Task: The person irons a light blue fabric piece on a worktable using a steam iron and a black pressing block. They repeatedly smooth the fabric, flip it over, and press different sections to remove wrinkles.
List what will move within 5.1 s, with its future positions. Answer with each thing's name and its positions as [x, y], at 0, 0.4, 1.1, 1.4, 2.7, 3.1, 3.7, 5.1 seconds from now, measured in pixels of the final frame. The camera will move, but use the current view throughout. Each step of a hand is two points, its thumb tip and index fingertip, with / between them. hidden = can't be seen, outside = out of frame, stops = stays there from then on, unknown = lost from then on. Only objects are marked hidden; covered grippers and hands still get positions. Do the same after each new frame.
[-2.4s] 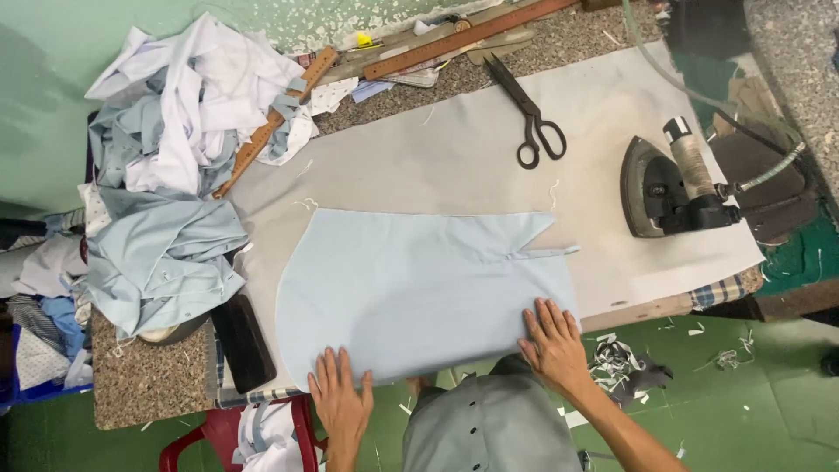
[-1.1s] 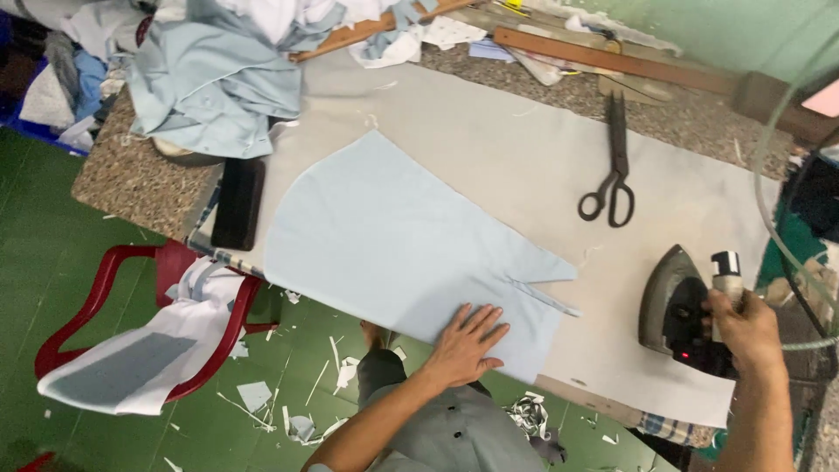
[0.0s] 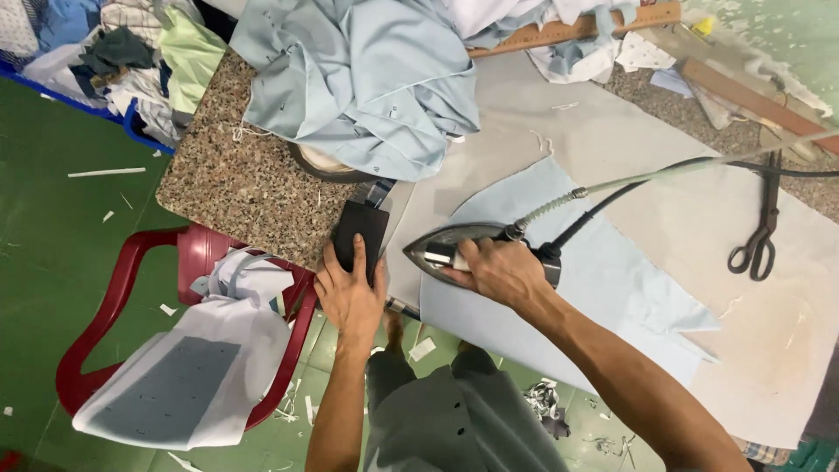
steam iron: [475, 257] [474, 256] [541, 272] [613, 238] [583, 163] [579, 149] [603, 193] [631, 237]
black pressing block: [358, 243] [363, 281] [495, 345] [544, 320] [531, 233] [521, 227] [509, 235] [572, 218]
left hand: [379, 258]/[358, 234] [380, 300]/[361, 280] [496, 370]/[507, 344] [540, 334]/[566, 328] [536, 255]/[552, 229] [537, 253]/[542, 220] [521, 253]/[514, 229] [750, 340]/[712, 317]
right hand: [449, 270]/[470, 249] [444, 270]/[457, 245] [504, 285]/[521, 263] [586, 230]/[599, 216] [549, 166]/[574, 152] [549, 153]/[572, 136] [577, 183]/[597, 176] [621, 225]/[634, 220]

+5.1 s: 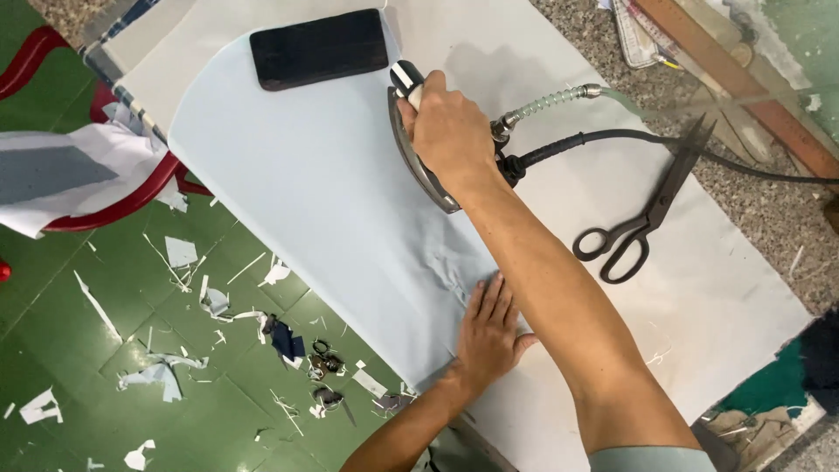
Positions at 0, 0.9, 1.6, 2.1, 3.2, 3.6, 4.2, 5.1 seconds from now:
steam iron: [439, 142] [504, 256] [529, 290] [523, 288] [432, 155] [257, 70] outside [327, 22]
black pressing block: [320, 49] hidden hidden hidden outside [29, 28] outside outside
left hand: [546, 333]/[517, 290] [567, 380]/[552, 338] [562, 440]/[558, 404] [554, 453]/[557, 434] [298, 93]/[294, 42] [200, 181]/[174, 138] [212, 152]/[194, 101] [218, 142]/[200, 89]
right hand: [405, 100]/[434, 108] [472, 231]/[500, 230] [501, 265]/[531, 268] [498, 264]/[534, 266] [390, 155]/[423, 147] [211, 94]/[250, 72] outside outside/[343, 7]

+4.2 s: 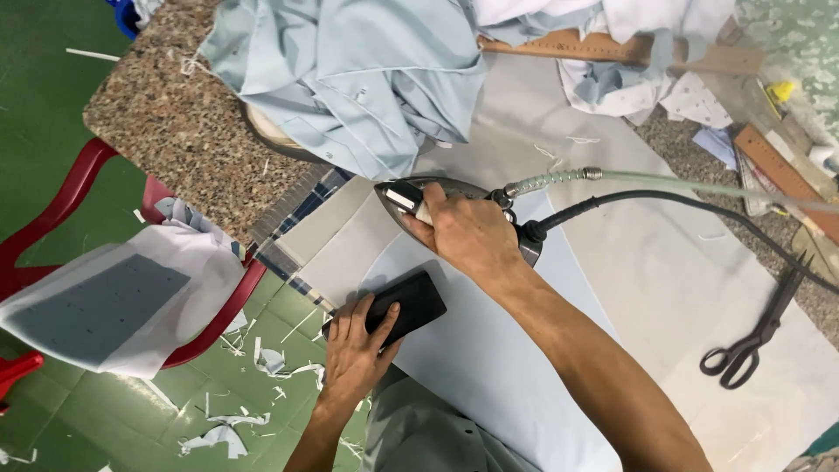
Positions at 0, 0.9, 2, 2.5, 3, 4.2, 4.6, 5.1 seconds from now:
steam iron: [452, 216] [539, 245] [602, 471] outside outside stops
black pressing block: [391, 311] [409, 304] [501, 368] [544, 402] [736, 217] stops
light blue fabric piece: [498, 334] [498, 334] [498, 334] [498, 334] [498, 334] [486, 322] [499, 336] [504, 342]
left hand: [401, 334]/[396, 304] [411, 328]/[407, 297] [468, 384]/[516, 357] [527, 412]/[565, 395] [615, 379]/[630, 353] [494, 336]/[505, 295] [486, 317]/[492, 275] [516, 352]/[521, 328]
right hand: [403, 216]/[443, 204] [519, 230]/[541, 219] outside/[591, 465] outside outside [595, 359]/[597, 363] [491, 389]/[516, 366] outside

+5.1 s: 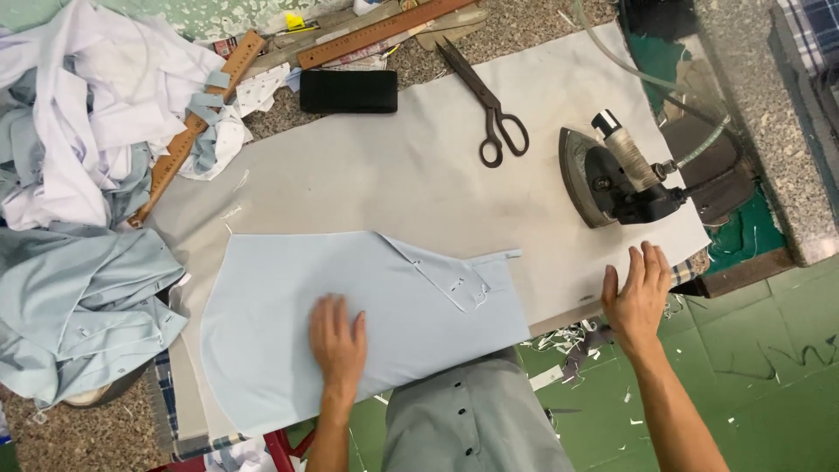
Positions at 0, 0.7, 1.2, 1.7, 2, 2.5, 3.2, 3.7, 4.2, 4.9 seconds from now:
steam iron: [613, 176] [613, 176] [608, 176] [616, 210] [581, 288] [470, 319] [487, 267] [515, 252] stops
black pressing block: [349, 92] [349, 92] [349, 92] [349, 92] [349, 92] [349, 92] [349, 92] [349, 92] [349, 92] [346, 124]
left hand: [360, 312]/[342, 298] [387, 287]/[375, 271] [550, 276]/[512, 247] [476, 314]/[469, 303] [376, 303]/[374, 289] [388, 311]/[379, 273] [385, 309]/[378, 271] [385, 309]/[379, 272] [498, 195]/[508, 164] [370, 142]/[357, 101]
right hand: [612, 265]/[632, 248] [610, 213]/[628, 183] [605, 161]/[619, 127] [613, 189]/[623, 184] [572, 277]/[592, 257] [460, 303]/[483, 309] [480, 243]/[502, 252] [511, 225]/[530, 245] stops

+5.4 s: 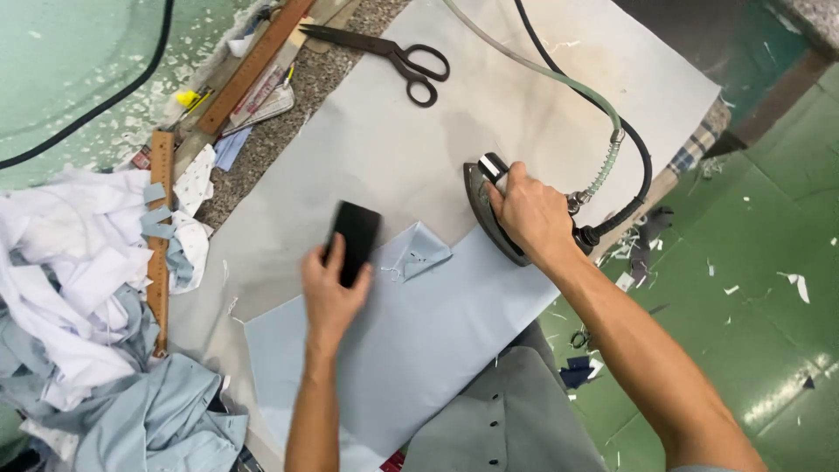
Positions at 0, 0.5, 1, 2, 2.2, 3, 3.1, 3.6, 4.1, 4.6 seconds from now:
steam iron: [509, 210] [584, 119] [599, 93] [599, 93] [599, 93] [581, 119] [545, 155] [398, 297] [437, 255] [427, 270]
black pressing block: [349, 245] [507, 220] [413, 356] [341, 409] stops
left hand: [367, 270]/[339, 235] [534, 224]/[501, 212] [429, 345]/[402, 355] [469, 256]/[428, 273] [532, 193]/[482, 194] [385, 343]/[353, 350] [363, 341]/[328, 361] [523, 182]/[479, 211] [537, 173]/[521, 183] [535, 185]/[499, 209]
right hand: [488, 189]/[515, 189] [556, 108]/[588, 88] [642, 101]/[621, 81] [638, 105]/[624, 80] [640, 103]/[625, 80] [571, 123]/[547, 99] [538, 166]/[505, 141] [387, 337]/[378, 305] [420, 289]/[416, 262] [412, 299]/[408, 270]

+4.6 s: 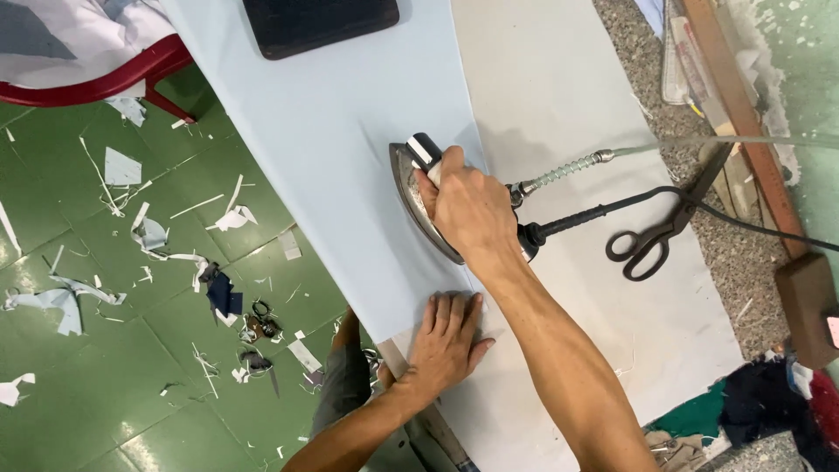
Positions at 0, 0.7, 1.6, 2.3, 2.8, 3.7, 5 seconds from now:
steam iron: [443, 201] [448, 205] [452, 228] [474, 285] [483, 297] [493, 303] [545, 421]
black pressing block: [321, 18] [321, 18] [321, 18] [321, 18] [321, 18] [359, 121] [487, 300]
left hand: [492, 340]/[477, 297] [487, 333]/[484, 298] [424, 361]/[412, 313] [420, 355]/[409, 310] [390, 267]/[376, 221] [359, 153]/[373, 98] [427, 296]/[500, 295]
right hand: [419, 173]/[455, 180] [421, 182]/[451, 183] [430, 205]/[467, 214] [462, 262]/[488, 272] [461, 283]/[498, 288] [466, 293]/[498, 278] [548, 411]/[560, 402]

